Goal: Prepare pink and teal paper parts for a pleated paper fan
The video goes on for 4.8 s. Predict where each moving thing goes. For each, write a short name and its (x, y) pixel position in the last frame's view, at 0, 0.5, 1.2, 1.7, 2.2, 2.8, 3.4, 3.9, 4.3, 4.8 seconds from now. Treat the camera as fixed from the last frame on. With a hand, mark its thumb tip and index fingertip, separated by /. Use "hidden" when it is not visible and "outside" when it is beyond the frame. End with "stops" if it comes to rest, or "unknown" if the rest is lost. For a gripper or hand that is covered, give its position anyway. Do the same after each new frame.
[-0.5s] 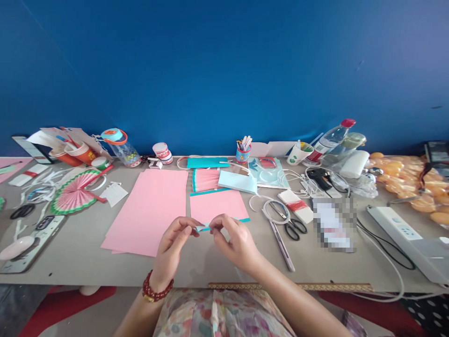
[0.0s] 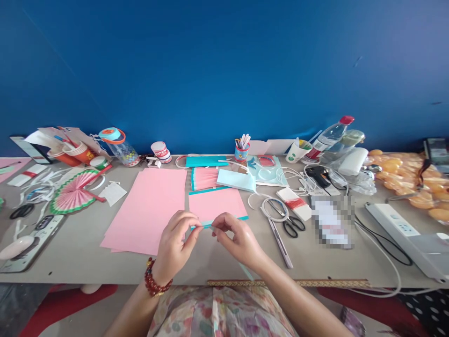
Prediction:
light blue paper strip: (228, 245) (215, 246) (208, 226) (209, 221) (210, 194) (210, 198) (210, 204) stops
pink paper sheet with teal borders: (217, 205) (217, 205) (217, 205) (217, 205) (217, 205) (216, 212) (218, 221) stops
left hand: (198, 226)/(202, 228) (185, 222)/(184, 226) (180, 220)/(179, 226) (182, 219)/(182, 224) (190, 195)/(189, 199) (189, 200)/(190, 201) (189, 203)/(188, 206) stops
right hand: (217, 231)/(214, 227) (223, 253)/(219, 242) (234, 228)/(231, 226) (235, 218)/(239, 221) (231, 190)/(233, 188) (231, 196)/(230, 194) (232, 201)/(230, 198) stops

